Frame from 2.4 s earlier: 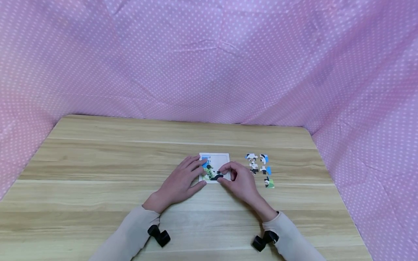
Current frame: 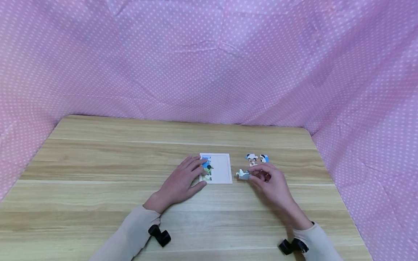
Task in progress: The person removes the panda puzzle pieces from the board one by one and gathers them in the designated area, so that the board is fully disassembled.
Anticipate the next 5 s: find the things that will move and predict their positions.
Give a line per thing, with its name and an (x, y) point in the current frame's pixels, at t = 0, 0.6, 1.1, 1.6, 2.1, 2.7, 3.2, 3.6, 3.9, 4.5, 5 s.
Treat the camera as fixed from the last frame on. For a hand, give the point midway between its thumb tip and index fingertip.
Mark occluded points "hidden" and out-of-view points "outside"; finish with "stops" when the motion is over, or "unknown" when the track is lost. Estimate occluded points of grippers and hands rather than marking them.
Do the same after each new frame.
black and white panda body puzzle piece: (244, 175) (253, 178) (256, 181) stops
right hand: (248, 176) (258, 179) (260, 182) (260, 182) (260, 182) (260, 179) (255, 174) (242, 170) (233, 168) (212, 167) (208, 161)

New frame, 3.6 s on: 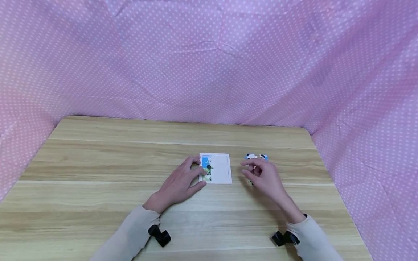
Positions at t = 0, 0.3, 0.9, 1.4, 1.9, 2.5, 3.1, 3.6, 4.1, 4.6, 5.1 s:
right hand: (242, 170) (233, 168) (212, 167) (208, 161) stops

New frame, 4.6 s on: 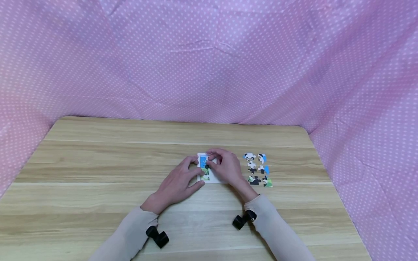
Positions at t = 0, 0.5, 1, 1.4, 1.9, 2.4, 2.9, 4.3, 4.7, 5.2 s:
blue sky corner puzzle piece: (204, 159) (204, 159) (213, 157) (224, 156) (234, 155) stops
right hand: (204, 159) (205, 160) (214, 156) (226, 156) (237, 156) (238, 157) (238, 157) (215, 165) (209, 167) (207, 167)

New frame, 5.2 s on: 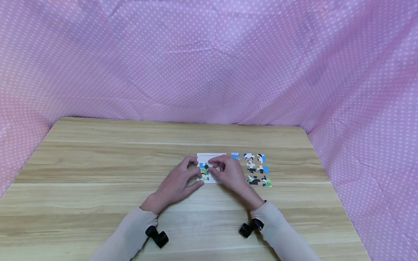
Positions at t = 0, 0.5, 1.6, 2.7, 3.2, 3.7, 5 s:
blue, green and black edge puzzle piece: (204, 167) (205, 167) (205, 166) (204, 166) (205, 166) (204, 166) (221, 163)
right hand: (207, 167) (206, 169) (207, 168) (206, 167) (207, 167) (208, 167) (226, 165)

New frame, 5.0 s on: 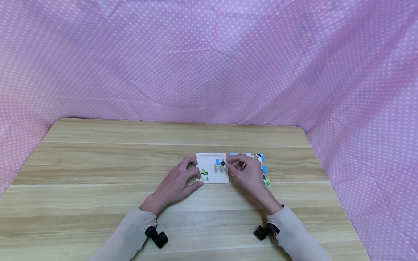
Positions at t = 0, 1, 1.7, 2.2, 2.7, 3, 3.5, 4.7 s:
blue, green and black edge puzzle piece: (221, 164) (234, 166) (236, 167) (236, 167) (236, 167) (236, 167) hidden (237, 166)
right hand: (225, 165) (238, 167) (241, 168) (241, 168) (240, 168) (238, 167) (230, 169) (206, 174)

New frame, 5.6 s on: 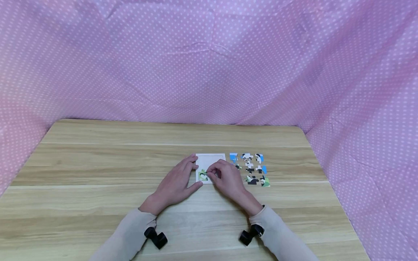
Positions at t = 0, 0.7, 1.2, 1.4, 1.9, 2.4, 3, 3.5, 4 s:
green and white corner puzzle piece: (203, 176) (205, 174) (210, 174) (213, 173) (224, 174) (235, 176) (237, 179) stops
right hand: (206, 175) (208, 173) (213, 172) (217, 172) (228, 172) (239, 176) stops

